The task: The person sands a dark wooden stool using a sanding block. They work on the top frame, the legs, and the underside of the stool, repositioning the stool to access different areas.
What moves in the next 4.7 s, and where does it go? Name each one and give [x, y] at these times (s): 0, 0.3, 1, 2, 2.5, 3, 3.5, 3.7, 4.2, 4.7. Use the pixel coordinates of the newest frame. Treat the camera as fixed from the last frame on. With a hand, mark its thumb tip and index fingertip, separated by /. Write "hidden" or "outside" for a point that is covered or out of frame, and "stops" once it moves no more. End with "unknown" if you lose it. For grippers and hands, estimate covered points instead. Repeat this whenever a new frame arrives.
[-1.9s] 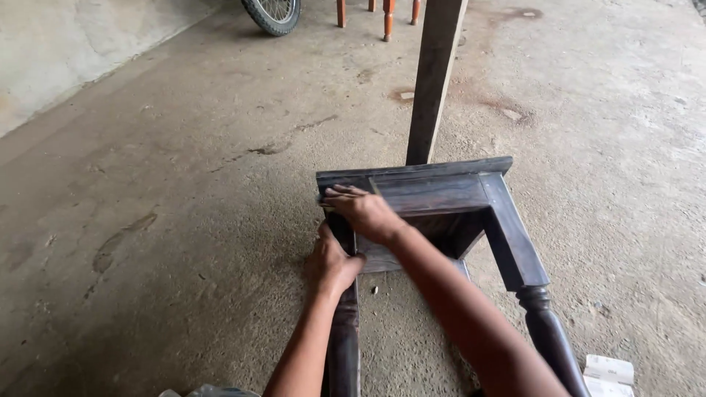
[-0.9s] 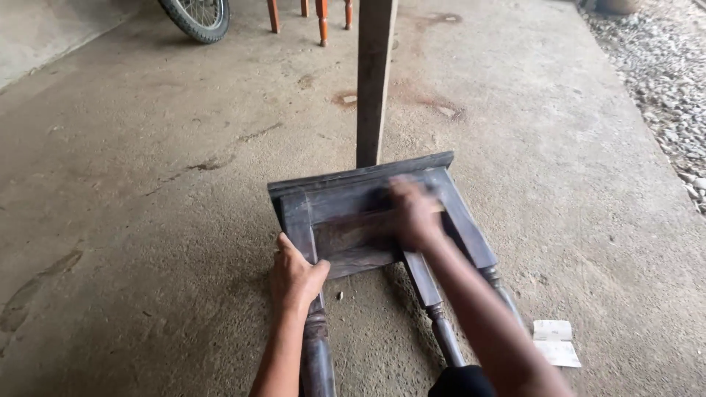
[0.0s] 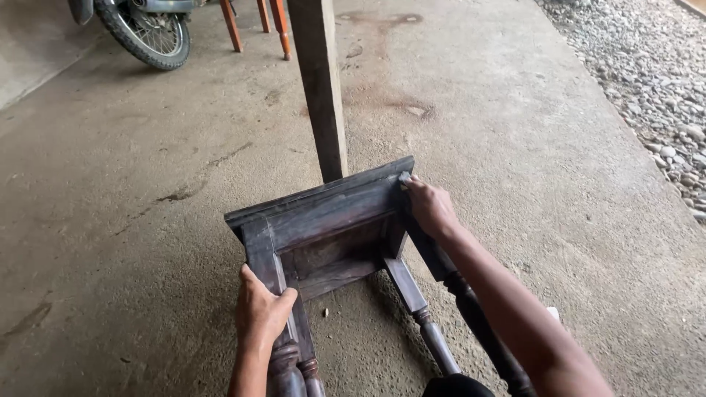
folded gray sandpaper: [406, 180] [406, 185] [412, 226] [418, 242] [456, 287] [432, 268] [435, 270] [433, 268] [501, 364] [494, 393]
left hand: [291, 290]/[241, 264] [291, 296]/[242, 268] [289, 293]/[240, 265] [287, 293]/[237, 267] [288, 288]/[242, 263] [279, 284]/[231, 258] [275, 284]/[227, 255] [275, 287]/[228, 258] [277, 292]/[229, 266] [274, 293]/[231, 269]
right hand: [412, 195]/[410, 190] [411, 200]/[407, 192] [408, 258]/[402, 261] [414, 267]/[410, 270] [453, 327]/[436, 321] [436, 310]/[421, 306] [431, 301]/[414, 300] [438, 297]/[418, 298] [516, 367]/[492, 352] outside/[488, 385]

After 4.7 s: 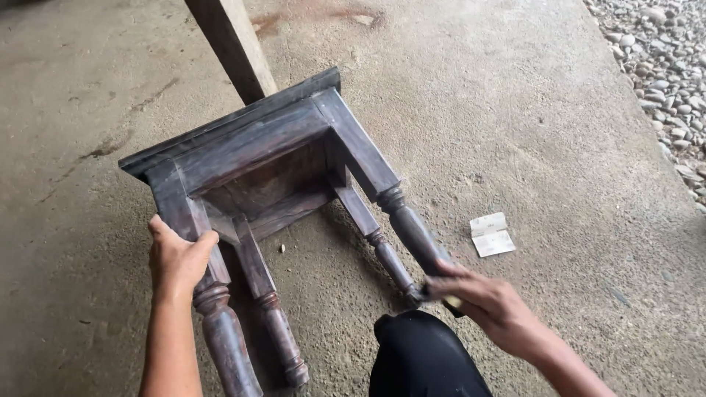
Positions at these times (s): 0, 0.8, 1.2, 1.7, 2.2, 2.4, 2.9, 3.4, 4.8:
folded gray sandpaper: [437, 289] [431, 226] [435, 246] [438, 238] [442, 253] [394, 199] [403, 206] [402, 190] [396, 177]
left hand: [211, 235]/[158, 217] [215, 224]/[155, 207] [214, 222]/[153, 205] [217, 222]/[160, 207] [214, 228]/[154, 212] [213, 226]/[158, 210] [217, 224]/[162, 209] stops
right hand: [452, 293]/[431, 283] [445, 246]/[432, 222] [442, 260]/[431, 238] [430, 276]/[421, 274] [434, 291]/[416, 290] [393, 241]/[376, 243] [425, 203]/[415, 189] [403, 193]/[410, 184] [394, 171]/[389, 154]

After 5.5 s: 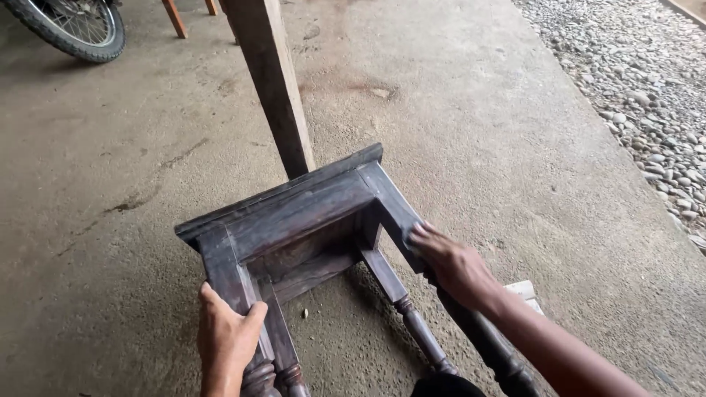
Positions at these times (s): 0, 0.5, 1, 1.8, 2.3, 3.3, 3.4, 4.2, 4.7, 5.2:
dark wooden stool: [312, 240] [312, 246] [314, 250] [314, 256] [304, 248] [293, 248] [292, 252] [326, 269] [312, 241] [296, 247]
folded gray sandpaper: [415, 239] [412, 239] [401, 240] [405, 244] [453, 310] [450, 363] [462, 379] [450, 318] [468, 285] [476, 274]
left hand: [259, 306]/[201, 286] [261, 308]/[203, 290] [265, 305]/[207, 289] [265, 302]/[206, 285] [258, 306]/[201, 288] [238, 317]/[193, 304] [238, 318]/[188, 305] [455, 333]/[435, 305] [477, 308]/[471, 263] [494, 289]/[478, 283]
right hand: [421, 251]/[407, 236] [413, 245]/[399, 232] [414, 262]/[397, 233] [386, 270]/[377, 254] [443, 321]/[429, 316] [468, 322]/[450, 322] [472, 333]/[456, 334] [486, 311]/[471, 304] [495, 332]/[488, 323] [484, 335]/[478, 329]

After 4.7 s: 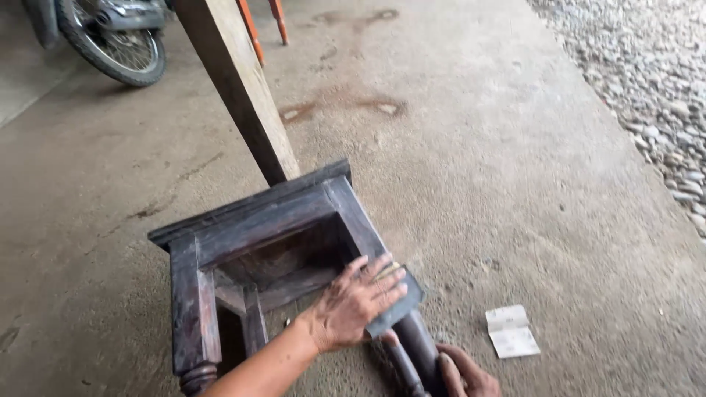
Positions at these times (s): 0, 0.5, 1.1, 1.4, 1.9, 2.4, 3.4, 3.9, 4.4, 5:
folded gray sandpaper: [397, 302] [407, 291] [414, 284] [347, 326] [389, 314] [394, 319] [413, 291] [422, 290] [420, 294] [390, 331]
left hand: [400, 326]/[405, 280] [417, 308]/[412, 301] [423, 313]/[415, 294] [335, 311]/[358, 301] [371, 286]/[409, 294] [382, 290]/[407, 304] [411, 300]/[407, 288] [421, 296]/[401, 295] [423, 301]/[406, 293] [377, 292]/[408, 304]
right hand: [443, 355]/[441, 345] [446, 358]/[444, 351] [451, 357]/[442, 350] [449, 355]/[439, 350] [451, 359]/[442, 352] [453, 361]/[444, 352] [442, 365]/[435, 354] [432, 387]/[431, 360] [434, 385]/[431, 358] [435, 378]/[431, 352]

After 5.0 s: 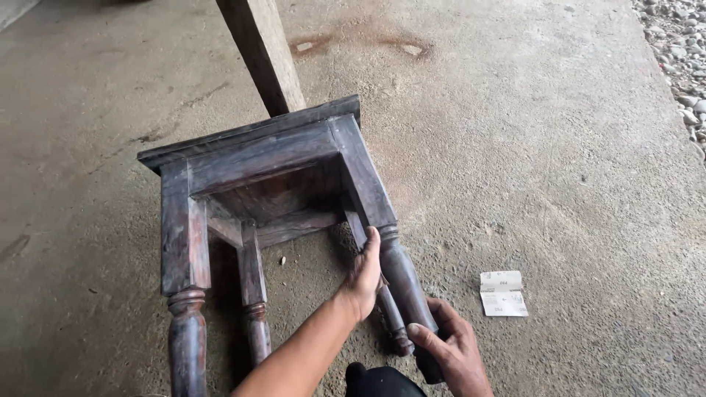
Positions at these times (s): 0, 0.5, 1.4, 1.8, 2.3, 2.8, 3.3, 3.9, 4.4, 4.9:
dark wooden stool: [271, 190] [273, 186] [272, 181] [280, 179] [279, 180] [277, 176] [271, 180] [270, 177] [262, 182] [256, 184]
folded gray sandpaper: [377, 278] [377, 251] [373, 246] [359, 265] [350, 271] [403, 248] [434, 295] [394, 277] [405, 319] [390, 304]
left hand: [369, 238]/[400, 255] [390, 244]/[398, 256] [221, 231]/[151, 198] [210, 239]/[153, 208] [210, 240]/[157, 205] [211, 237]/[157, 204] [210, 240]/[161, 207] [207, 239]/[161, 207] [204, 243]/[156, 211] [201, 246]/[157, 215]
right hand: [412, 328]/[416, 304] [416, 324]/[420, 306] [404, 232]/[387, 216] [380, 260]/[361, 258] [369, 255]/[357, 258] [431, 249]/[410, 239] [450, 314]/[437, 292] [409, 301]/[397, 272] [417, 348]/[404, 320] [401, 328]/[391, 302]

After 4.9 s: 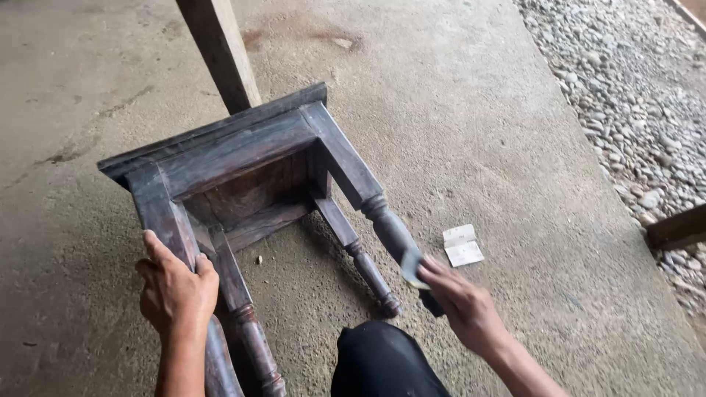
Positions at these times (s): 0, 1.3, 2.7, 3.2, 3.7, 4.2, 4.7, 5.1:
dark wooden stool: [252, 182] [255, 179] [254, 181] [252, 177] [257, 184] [249, 186] [263, 185] [267, 179]
folded gray sandpaper: [415, 268] [412, 273] [484, 300] [439, 283] [434, 294] [473, 312] [412, 271] [423, 269]
left hand: [203, 257]/[142, 232] [206, 254]/[151, 227] [207, 255]/[156, 231] [203, 255]/[154, 234] [208, 256]/[159, 230] [202, 250]/[135, 237] [204, 221]/[156, 225] [208, 216]/[152, 215]
right hand: [429, 286]/[416, 266] [424, 304]/[403, 299] [487, 297]/[479, 280] [450, 288]/[440, 275] [443, 311]/[439, 293] [473, 308]/[463, 289] [425, 293]/[412, 269] [439, 284]/[424, 261]

